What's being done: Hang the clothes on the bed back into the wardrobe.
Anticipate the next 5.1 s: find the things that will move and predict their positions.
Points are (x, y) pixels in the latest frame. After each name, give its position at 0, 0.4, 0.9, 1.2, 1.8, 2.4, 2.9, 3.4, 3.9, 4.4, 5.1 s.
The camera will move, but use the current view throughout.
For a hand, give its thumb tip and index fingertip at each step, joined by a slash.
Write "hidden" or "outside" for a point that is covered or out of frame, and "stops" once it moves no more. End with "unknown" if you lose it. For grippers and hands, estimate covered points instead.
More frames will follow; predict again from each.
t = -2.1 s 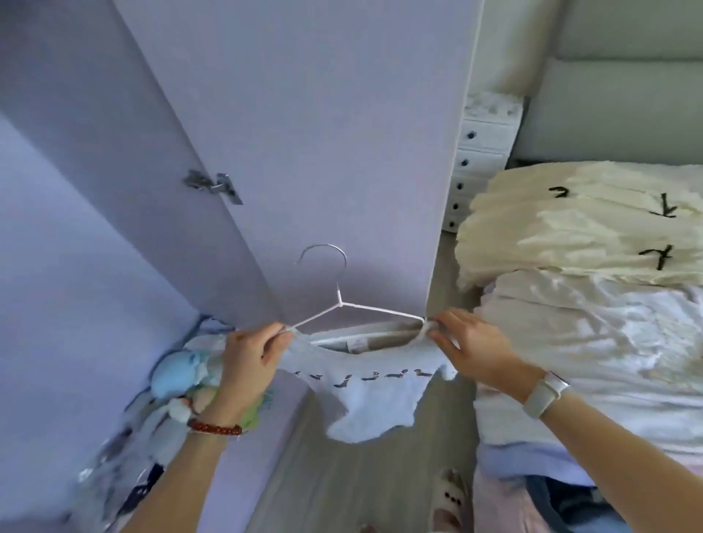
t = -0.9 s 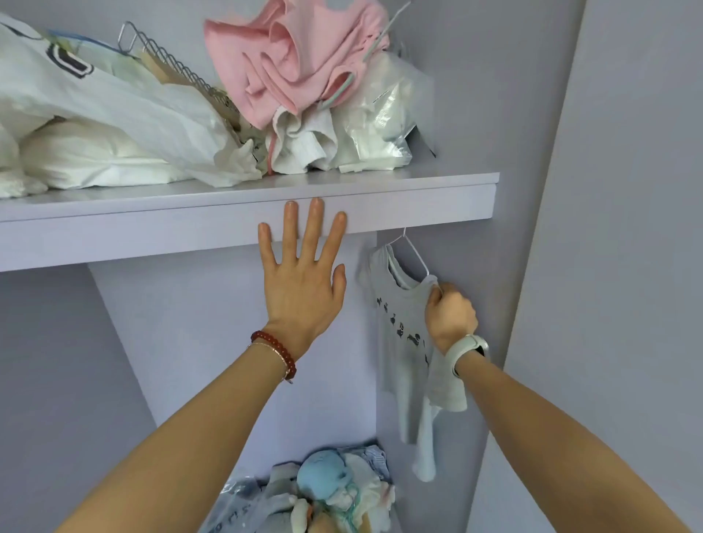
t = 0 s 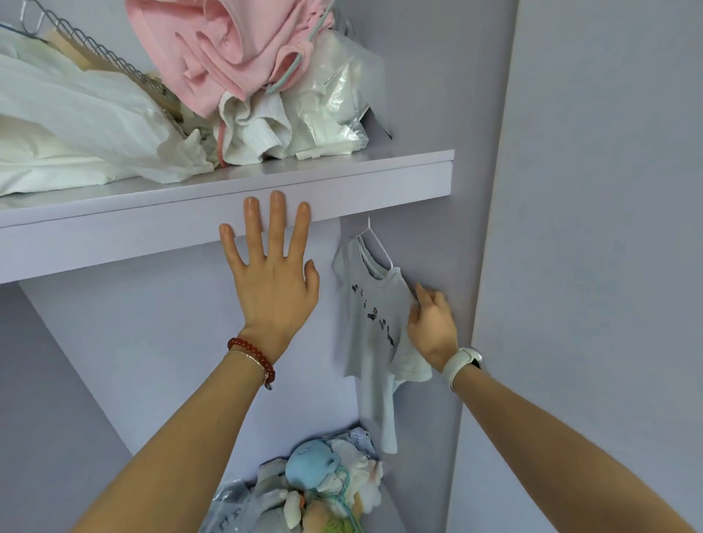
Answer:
light grey T-shirt on hanger: (379, 330) (364, 320) stops
black polo shirt on hanger: hidden hidden hidden hidden hidden hidden hidden hidden outside (354, 460) (369, 321)
left hand: (304, 258)/(299, 201) (434, 466)/(436, 420) unknown
right hand: (416, 308)/(417, 283) outside/(551, 490) unknown

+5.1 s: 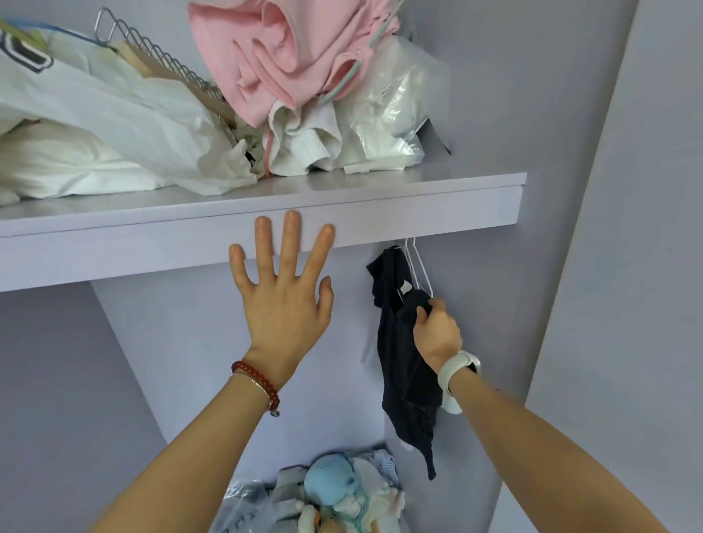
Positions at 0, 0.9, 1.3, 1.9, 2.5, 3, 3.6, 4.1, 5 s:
black polo shirt on hanger: (406, 352) (401, 383) stops
left hand: (319, 270)/(321, 219) outside/(475, 532) unknown
right hand: (422, 308)/(430, 304) outside unknown

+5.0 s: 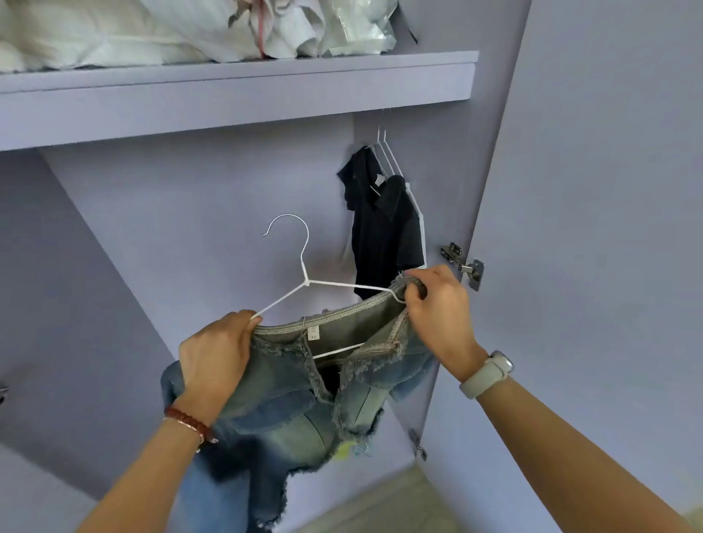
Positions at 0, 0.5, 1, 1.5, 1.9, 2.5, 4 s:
frayed denim jacket on hanger: (313, 401) (320, 377) (355, 375) (372, 277) (365, 263) (383, 284) (383, 284)
left hand: (253, 319)/(251, 325) (230, 303)/(236, 301) (296, 254)/(280, 227) (298, 152)/(295, 93) (290, 142)/(287, 93) (377, 263)/(379, 230) unknown
right hand: (413, 279)/(405, 270) (401, 294)/(392, 272) (419, 292)/(420, 300) (402, 198)/(402, 208) (381, 184)/(384, 192) (432, 267)/(435, 245) unknown

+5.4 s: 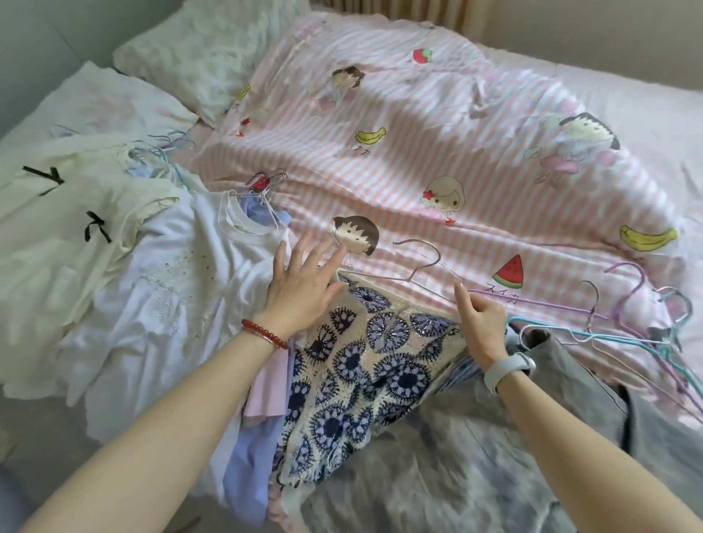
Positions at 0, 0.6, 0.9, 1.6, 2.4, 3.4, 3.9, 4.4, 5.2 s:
blue and white crochet cardigan on hanger: (368, 363) (333, 373) (275, 341) outside outside hidden hidden outside outside
left hand: (342, 279)/(342, 246) (217, 297)/(222, 305) outside unknown
right hand: (455, 284)/(468, 320) (370, 258)/(372, 268) (130, 203)/(154, 211) unknown

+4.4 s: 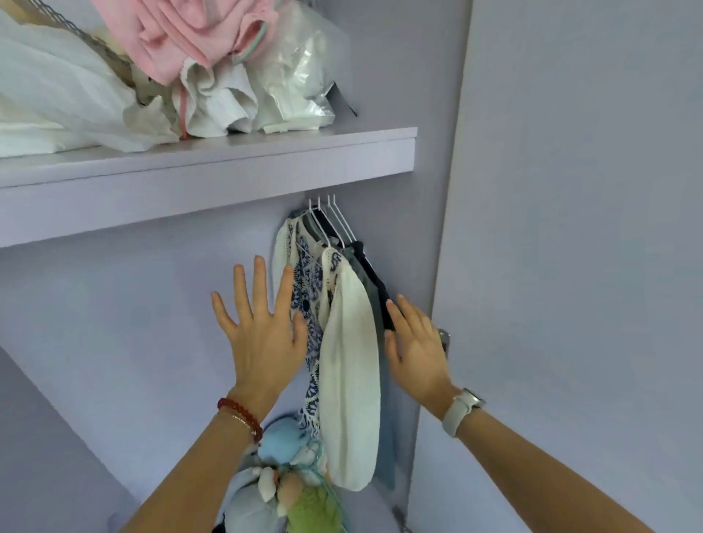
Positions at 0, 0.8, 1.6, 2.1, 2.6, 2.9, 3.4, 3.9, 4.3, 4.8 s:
white sequined top on hanger: hidden hidden outside outside hidden outside outside outside outside (289, 422)
left hand: (293, 309)/(284, 264) outside unknown

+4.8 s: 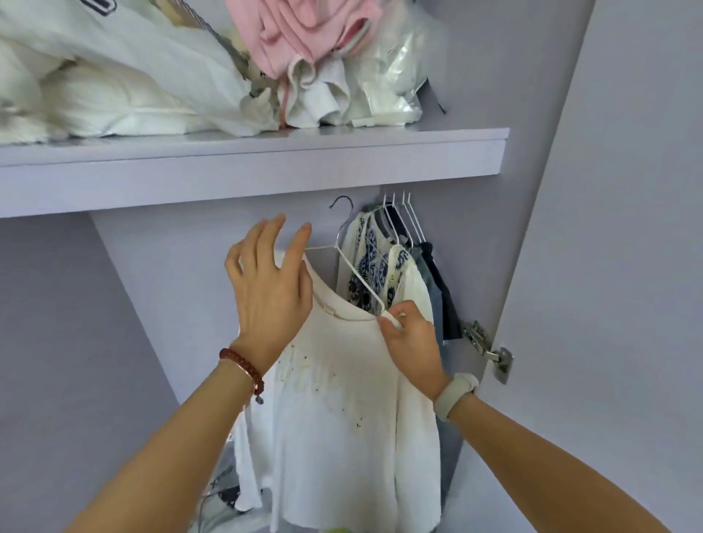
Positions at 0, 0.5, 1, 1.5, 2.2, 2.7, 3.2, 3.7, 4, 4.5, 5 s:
white sequined top on hanger: (335, 407) (354, 335) (375, 331) stops
left hand: (294, 261)/(301, 223) (313, 206)/(308, 155) (319, 218)/(317, 162) outside unknown
right hand: (381, 315)/(386, 318) (381, 252)/(384, 252) (409, 298)/(413, 268) outside unknown

